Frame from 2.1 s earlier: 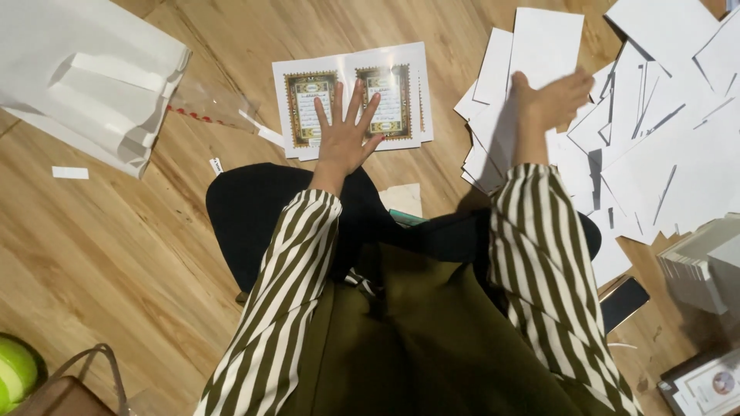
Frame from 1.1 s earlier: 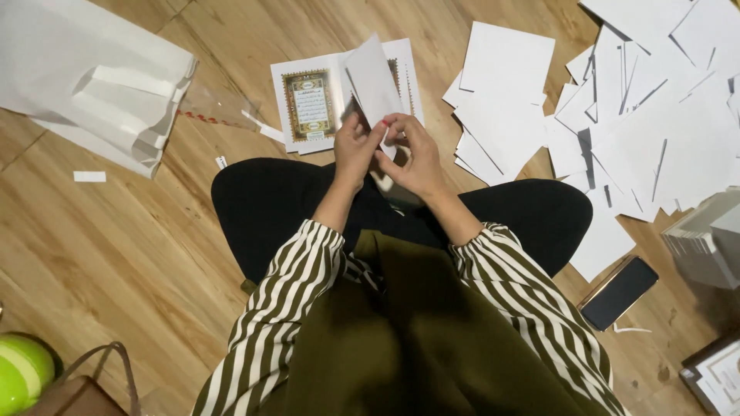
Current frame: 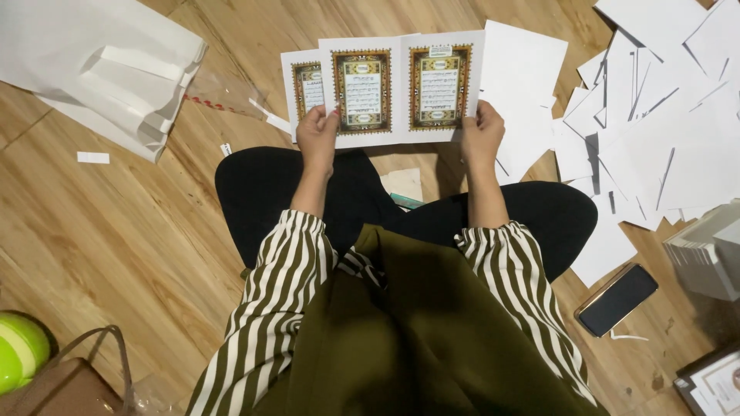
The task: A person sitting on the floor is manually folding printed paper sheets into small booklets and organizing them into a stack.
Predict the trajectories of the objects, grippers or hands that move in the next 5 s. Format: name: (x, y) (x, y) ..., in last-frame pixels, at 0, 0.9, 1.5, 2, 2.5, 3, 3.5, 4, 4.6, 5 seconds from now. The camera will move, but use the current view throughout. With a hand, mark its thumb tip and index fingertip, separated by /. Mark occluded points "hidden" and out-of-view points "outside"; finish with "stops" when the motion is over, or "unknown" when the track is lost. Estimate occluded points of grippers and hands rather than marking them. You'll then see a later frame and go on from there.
folded white sheet with ornate printed pages: (401, 89) (353, 83) (344, 71) (348, 80) (348, 80) (348, 80) (348, 80) (348, 80) hidden hidden
folded white sheet with ornate printed pages: hidden hidden hidden (498, 111) (409, 87) (424, 103) (421, 105) (373, 116) (330, 67) (335, 70)
right hand: (469, 118)/(464, 100) (432, 59)/(439, 52) (445, 85)/(460, 76) (514, 129)/(540, 116) (445, 111)/(455, 108) (422, 137)/(433, 111) (500, 115)/(536, 86) (441, 85)/(449, 49) (399, 98)/(405, 98) (410, 104)/(422, 103)

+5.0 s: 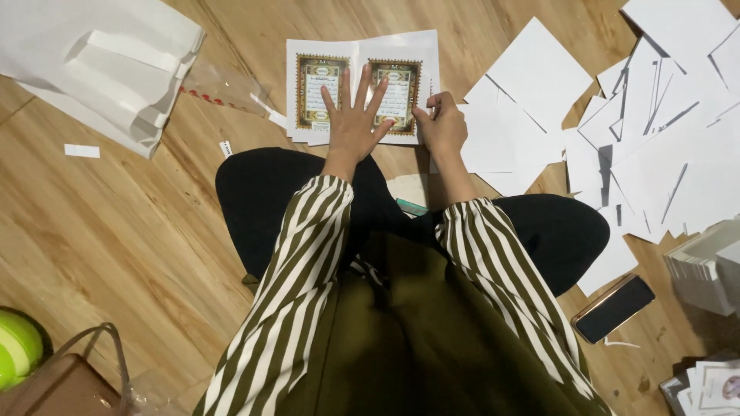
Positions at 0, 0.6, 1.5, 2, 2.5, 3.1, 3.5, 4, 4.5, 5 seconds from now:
folded white sheet with ornate printed pages: hidden (529, 111) (443, 140) (416, 132) (413, 137) (412, 118) (407, 133) (358, 69) (355, 88) (349, 92)
left hand: (395, 120)/(386, 77) (396, 120)/(386, 77) (440, 123)/(432, 115) (427, 133)/(399, 113) (412, 133)/(405, 123) (331, 111)/(336, 110) (342, 90)/(352, 83) (408, 80)/(410, 18) (397, 121)/(387, 76) (396, 123)/(385, 78)
right hand: (421, 106)/(434, 104) (527, 111)/(580, 56) (464, 127)/(465, 101) (408, 153)/(411, 130) (404, 154)/(411, 127) (483, 129)/(477, 122) (475, 117)/(516, 78) (432, 88)/(436, 82) (443, 122)/(473, 83) (492, 144)/(512, 111)

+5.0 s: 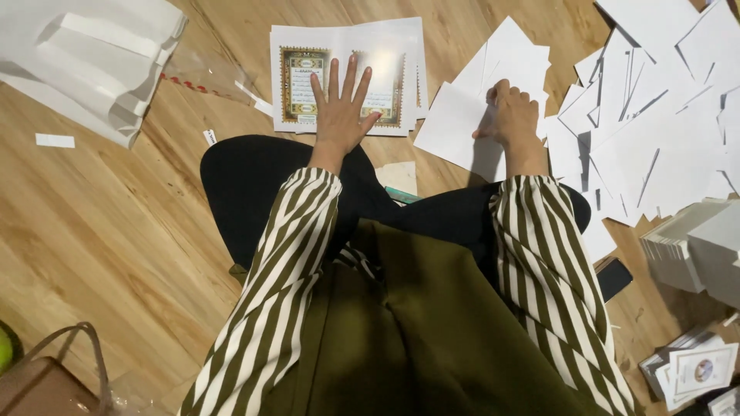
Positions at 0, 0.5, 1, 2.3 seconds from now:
folded white paper sheet: (465, 131) (462, 121) (424, 100) (398, 106)
left hand: (383, 114)/(371, 68) (431, 147)/(389, 105) (402, 126)/(402, 123) (402, 122)/(392, 116)
right hand: (477, 135)/(495, 103) (506, 119)/(508, 106) (436, 130)/(451, 100) (396, 144)/(401, 115)

